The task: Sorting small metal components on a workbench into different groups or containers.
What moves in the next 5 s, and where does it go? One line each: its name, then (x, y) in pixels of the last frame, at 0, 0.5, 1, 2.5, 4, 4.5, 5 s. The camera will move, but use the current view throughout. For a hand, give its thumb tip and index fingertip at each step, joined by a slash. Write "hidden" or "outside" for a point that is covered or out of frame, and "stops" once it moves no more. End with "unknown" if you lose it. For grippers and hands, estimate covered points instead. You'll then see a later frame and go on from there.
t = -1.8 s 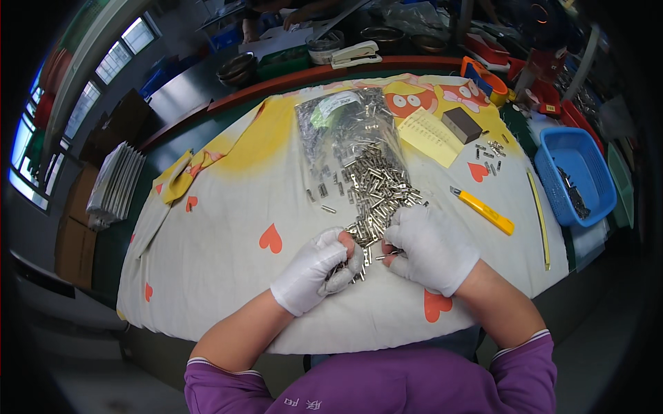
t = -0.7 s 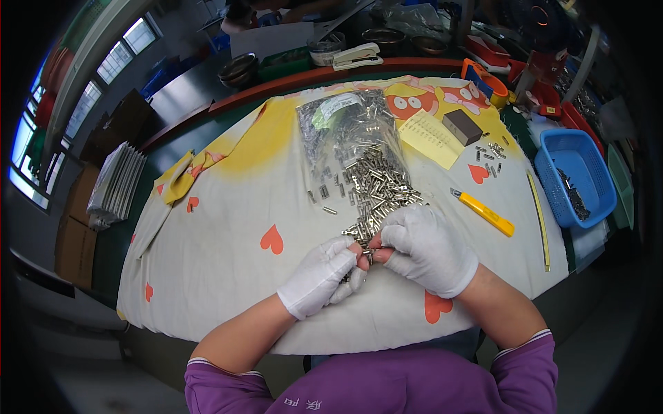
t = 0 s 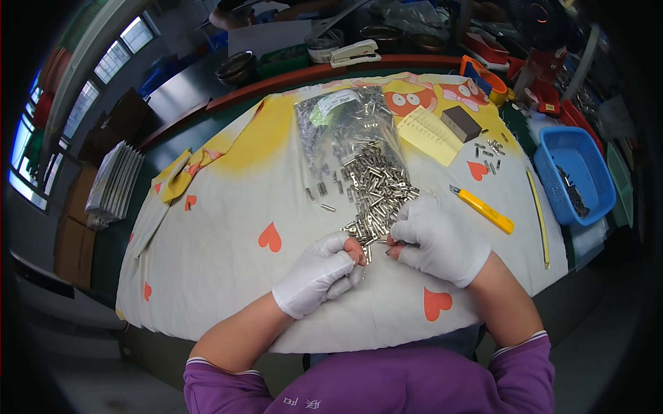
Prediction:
handful of small metal components: hidden hidden hidden (340, 271) (343, 271) (328, 259) (334, 257)
small silver metal component: hidden hidden hidden (384, 249) (365, 243) hidden hidden
left hand: (358, 254)/(362, 260) (364, 251)/(363, 256) (361, 252)/(362, 259) (354, 249)/(358, 250) (352, 237)/(357, 255) (332, 223)/(341, 244) (352, 236)/(359, 240)
right hand: (401, 247)/(400, 241) (396, 248)/(398, 243) (383, 258)/(387, 247) (399, 245)/(403, 240) (380, 246)/(378, 238) (393, 251)/(386, 244) (390, 248)/(394, 242)

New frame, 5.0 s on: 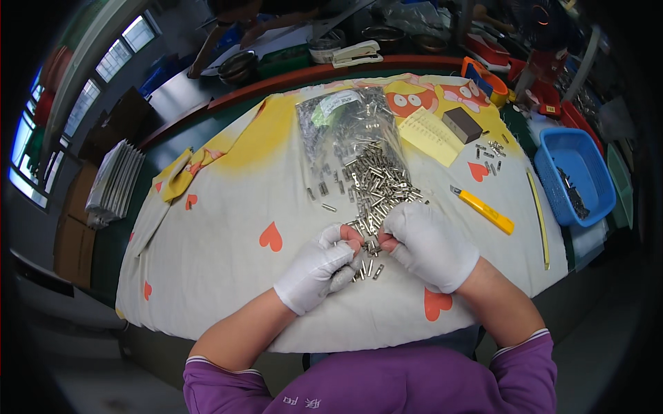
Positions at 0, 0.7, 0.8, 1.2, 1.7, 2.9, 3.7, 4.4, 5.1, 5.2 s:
handful of small metal components: (335, 257) (343, 254) (342, 255) (344, 263) (346, 274) (339, 269) (342, 270) (344, 270) (349, 239) (349, 227)
small silver metal component: hidden hidden hidden hidden hidden (382, 257) (368, 245) (365, 246) hidden hidden
left hand: (353, 235)/(359, 240) (366, 252)/(363, 256) (367, 255)/(363, 259) (361, 253)/(362, 260) (355, 240)/(362, 263) (352, 231)/(351, 251) (358, 236)/(361, 255) (353, 233)/(360, 259) (355, 215)/(362, 225) (356, 204)/(367, 210)
right hand: (390, 248)/(394, 242) (384, 252)/(389, 246) (383, 255)/(384, 248) (380, 252)/(381, 244) (379, 249)/(382, 241) (392, 252)/(394, 244) (380, 247)/(381, 239) (378, 249)/(381, 240) (350, 292)/(353, 279) (360, 279)/(363, 264)

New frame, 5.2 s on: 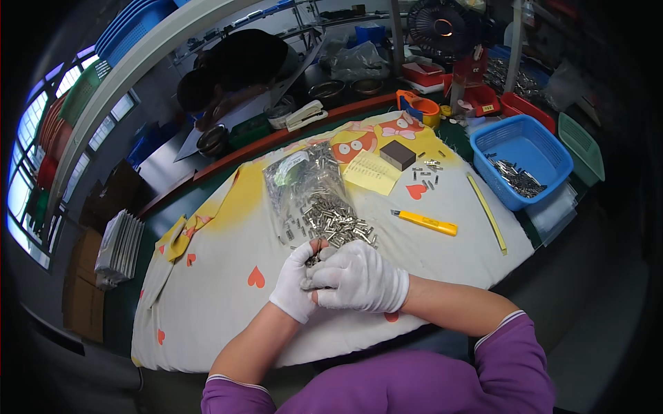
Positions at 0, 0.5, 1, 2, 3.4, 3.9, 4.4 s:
handful of small metal components: (313, 260) (363, 205) hidden hidden hidden hidden hidden
left hand: (316, 241)/(324, 244) (357, 185)/(369, 185) (478, 113)/(478, 136) (311, 303)/(300, 271) (324, 288)/(325, 292) (315, 275)/(326, 292) (316, 273)/(324, 284)
right hand: (321, 296)/(321, 284) (411, 239)/(415, 236) (412, 264)/(413, 262) (359, 294)/(352, 279) (339, 279)/(336, 272) (334, 278)/(336, 273) (355, 272)/(355, 267)

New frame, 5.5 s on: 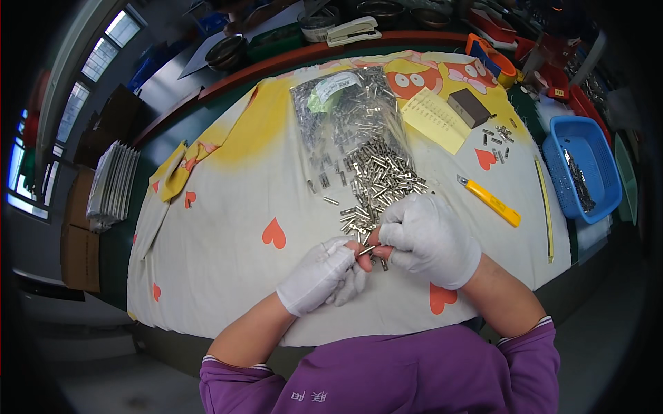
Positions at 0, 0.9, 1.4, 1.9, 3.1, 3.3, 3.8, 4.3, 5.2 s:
handful of small metal components: hidden (345, 254) (345, 263) (346, 272) (341, 251) (343, 257) hidden hidden (335, 266)
left hand: (357, 244)/(364, 266) (366, 249)/(364, 252) (358, 241)/(363, 261) (356, 234)/(368, 258) (364, 245)/(361, 246) (370, 253)/(365, 254) (357, 240)/(362, 256) (354, 233)/(362, 258) (347, 228)/(348, 241)

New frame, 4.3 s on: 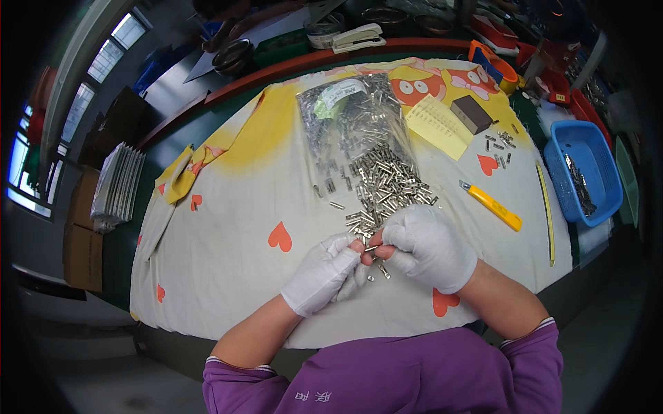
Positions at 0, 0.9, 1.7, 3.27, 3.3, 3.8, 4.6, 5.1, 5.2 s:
small silver metal component: (384, 271) (384, 271) (384, 271) (384, 273) (382, 276) (374, 256) (371, 252) hidden hidden
left hand: (359, 237)/(366, 261) (352, 232)/(353, 245) (368, 257)/(365, 258) (346, 231)/(353, 251) (345, 232)/(352, 251) (370, 258)/(369, 264) (360, 243)/(367, 269) (337, 222)/(350, 242) (339, 223)/(351, 241)
right hand: (383, 253)/(384, 246) (387, 254)/(393, 252) (386, 248)/(392, 240) (391, 274)/(394, 260) (391, 276)/(394, 264) (385, 258)/(390, 247) (382, 257)/(383, 246) (389, 244)/(385, 235) (391, 248)/(387, 238)

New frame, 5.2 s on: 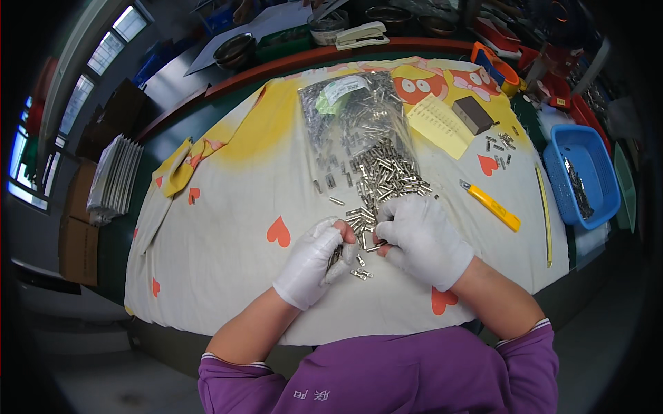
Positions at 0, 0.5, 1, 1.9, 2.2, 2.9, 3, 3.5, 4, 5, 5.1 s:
small silver metal component: hidden hidden hidden hidden hidden hidden (395, 241) (376, 253) (373, 248) hidden hidden
handful of small metal components: (335, 257) hidden hidden hidden hidden (349, 271) (339, 268) (353, 256) (348, 258) (339, 261) (342, 264)
left hand: (340, 219)/(351, 238) (356, 232)/(359, 241) (370, 252)/(370, 258) (363, 241)/(365, 251) (363, 243)/(364, 249) (359, 233)/(364, 260) (352, 230)/(353, 258) (375, 257)/(371, 258) (363, 249)/(364, 263) (348, 236)/(353, 239) (355, 240)/(358, 242)
right hand: (390, 245)/(386, 235) (388, 249)/(390, 243) (380, 260)/(382, 247) (383, 251)/(391, 243) (384, 250)/(390, 241) (385, 248)/(385, 241) (398, 245)/(399, 241) (391, 255)/(395, 243) (391, 249)/(392, 239) (387, 251)/(393, 246) (387, 248)/(394, 244)

